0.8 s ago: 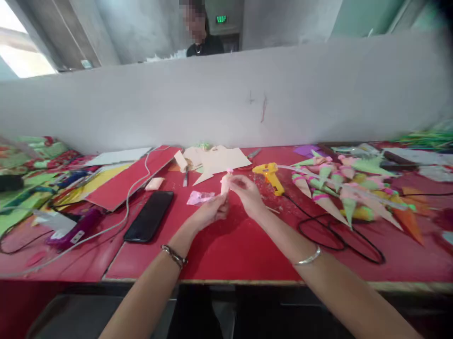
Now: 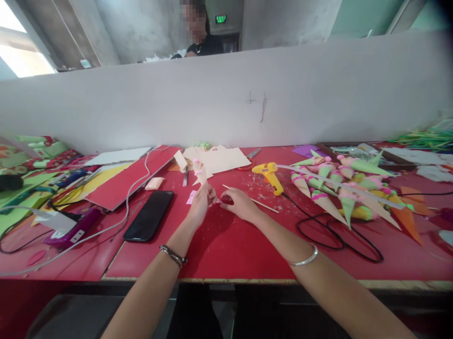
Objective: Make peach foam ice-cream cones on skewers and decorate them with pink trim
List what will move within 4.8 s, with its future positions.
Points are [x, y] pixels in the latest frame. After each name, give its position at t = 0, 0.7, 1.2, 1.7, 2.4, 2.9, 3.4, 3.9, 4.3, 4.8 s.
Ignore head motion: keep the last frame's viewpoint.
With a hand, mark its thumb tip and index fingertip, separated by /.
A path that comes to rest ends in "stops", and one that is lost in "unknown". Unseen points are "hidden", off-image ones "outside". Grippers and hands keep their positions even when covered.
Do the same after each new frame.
peach foam ice-cream cone: [202, 175] [205, 178] [213, 177] [219, 179] [222, 181] [225, 184] [226, 185] [208, 176] stops
left hand: [209, 180]/[209, 194] [212, 183]/[215, 195] [221, 185]/[218, 200] [226, 188]/[223, 202] [228, 191]/[225, 205] [231, 194]/[226, 211] [231, 194]/[225, 209] [217, 183]/[217, 197] stops
right hand: [220, 204]/[222, 202] [225, 194]/[223, 197] [233, 181]/[234, 186] [235, 178]/[235, 183] [237, 177]/[237, 175] [229, 182]/[228, 180] [230, 181]/[229, 176] [230, 181]/[230, 180] [225, 207]/[230, 208] [227, 201]/[227, 204]

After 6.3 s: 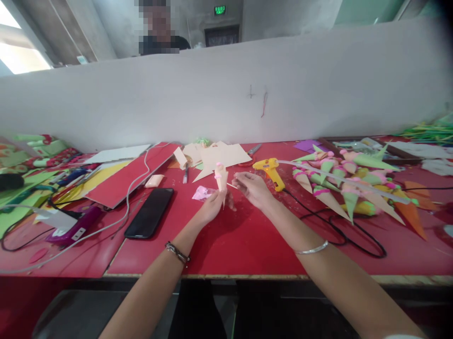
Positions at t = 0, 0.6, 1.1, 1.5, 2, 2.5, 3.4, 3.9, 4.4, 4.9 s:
peach foam ice-cream cone: [221, 178] [223, 179] [225, 180] [224, 181] [225, 181] [200, 173] [201, 174] [205, 175] [211, 174] [219, 182]
left hand: [229, 186]/[232, 200] [230, 188]/[233, 201] [231, 189]/[234, 206] [232, 191]/[233, 208] [232, 193]/[234, 211] [211, 179]/[217, 189] [208, 178]/[215, 189] [215, 180]/[218, 190] [221, 183]/[225, 194] [235, 195]/[233, 201]
right hand: [235, 174]/[236, 177] [237, 173]/[238, 171] [230, 179]/[228, 175] [231, 178]/[227, 176] [230, 178]/[231, 175] [223, 200]/[223, 197] [226, 196]/[223, 198] [234, 178]/[232, 179] [231, 181]/[233, 180] [235, 176]/[235, 174]

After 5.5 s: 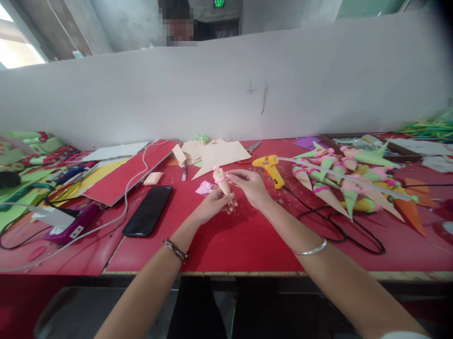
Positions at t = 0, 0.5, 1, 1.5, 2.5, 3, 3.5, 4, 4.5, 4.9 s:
peach foam ice-cream cone: [222, 181] [224, 181] [215, 175] [210, 175] [213, 174] [210, 172] [211, 175] [223, 177] [225, 178] [225, 180]
left hand: [235, 194]/[233, 198] [237, 196]/[234, 202] [229, 187]/[228, 192] [222, 184]/[224, 195] [223, 185]/[226, 195] [220, 183]/[221, 191] [225, 186]/[223, 191] [229, 185]/[227, 195] [231, 188]/[230, 195] [233, 190]/[231, 192]
right hand: [230, 177]/[228, 174] [228, 179]/[228, 179] [230, 176]/[232, 176] [225, 197]/[229, 200] [230, 178]/[232, 180] [231, 178]/[233, 178] [233, 176]/[233, 176] [232, 174]/[231, 172] [231, 174]/[235, 171] [229, 176]/[230, 172]

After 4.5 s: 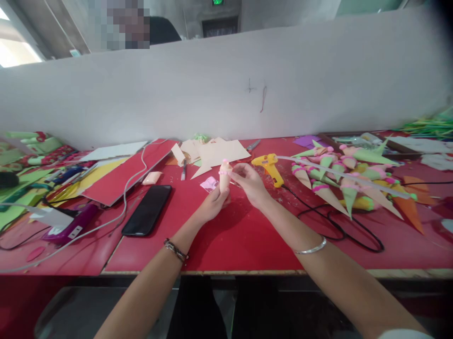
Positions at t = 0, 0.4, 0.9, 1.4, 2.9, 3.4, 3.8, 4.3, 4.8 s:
peach foam ice-cream cone: [224, 177] [224, 179] [210, 176] [214, 178] [213, 176] [210, 176] [212, 178] stops
left hand: [230, 187]/[229, 194] [232, 189]/[230, 191] [222, 184]/[217, 187] [222, 186]/[223, 187] [221, 185]/[221, 188] [221, 182]/[223, 189] [222, 188]/[221, 191] [224, 184]/[220, 190] [228, 184]/[224, 193]
right hand: [230, 173]/[234, 170] [227, 175]/[229, 171] [228, 181]/[228, 178] [226, 194]/[226, 194] [230, 177]/[232, 175] [229, 178]/[233, 176] [235, 170]/[235, 176] [236, 169]/[232, 174] [236, 169]/[236, 169]

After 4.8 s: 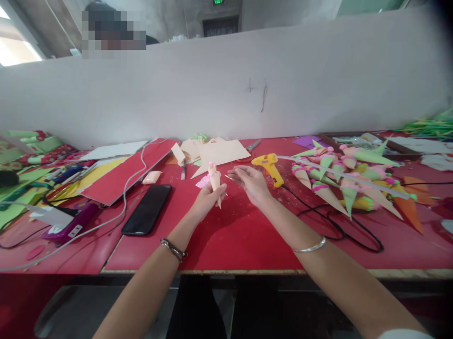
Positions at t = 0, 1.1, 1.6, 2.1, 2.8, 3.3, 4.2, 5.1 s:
peach foam ice-cream cone: [214, 179] [222, 183] [205, 175] [211, 178] [206, 177] [214, 177] [216, 179] [219, 181]
left hand: [228, 184]/[223, 193] [236, 195]/[230, 202] [220, 180]/[219, 188] [221, 185]/[218, 204] [217, 183]/[219, 191] [225, 189]/[223, 198] [225, 192]/[225, 196] [226, 196]/[227, 205]
right hand: [236, 169]/[236, 169] [224, 180]/[222, 174] [224, 186]/[226, 182] [223, 194]/[223, 194] [228, 179]/[225, 178] [225, 183]/[225, 180] [230, 175]/[228, 173] [226, 178]/[223, 176]

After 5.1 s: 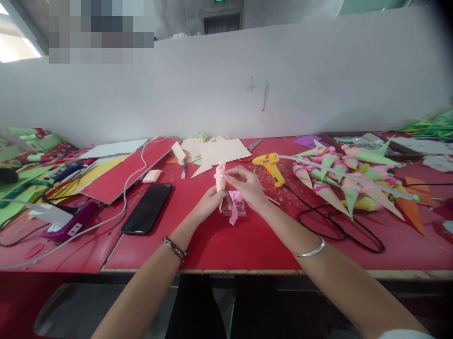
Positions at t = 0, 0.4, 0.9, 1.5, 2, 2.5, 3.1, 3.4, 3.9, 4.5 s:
peach foam ice-cream cone: [220, 180] [220, 180] [225, 180] [214, 175] [216, 176] [212, 174] [210, 174] [209, 172] [207, 173] [202, 171]
pink clay in plastic wrapper: [234, 204] [234, 204] [234, 204] [223, 190] stops
left hand: [227, 196]/[228, 204] [227, 197]/[227, 202] [227, 196]/[231, 199] [217, 188]/[220, 198] [220, 189]/[219, 197] [218, 185]/[223, 190] [219, 183]/[220, 190] [223, 181]/[215, 190] [224, 181]/[218, 188] [215, 176]/[213, 185]
right hand: [227, 177]/[224, 175] [226, 176]/[228, 173] [235, 172]/[237, 181] [225, 198]/[228, 198] [230, 196]/[226, 198] [233, 178]/[233, 176] [230, 179]/[226, 178] [227, 180]/[225, 176] [224, 184]/[219, 182] [229, 173]/[226, 175]

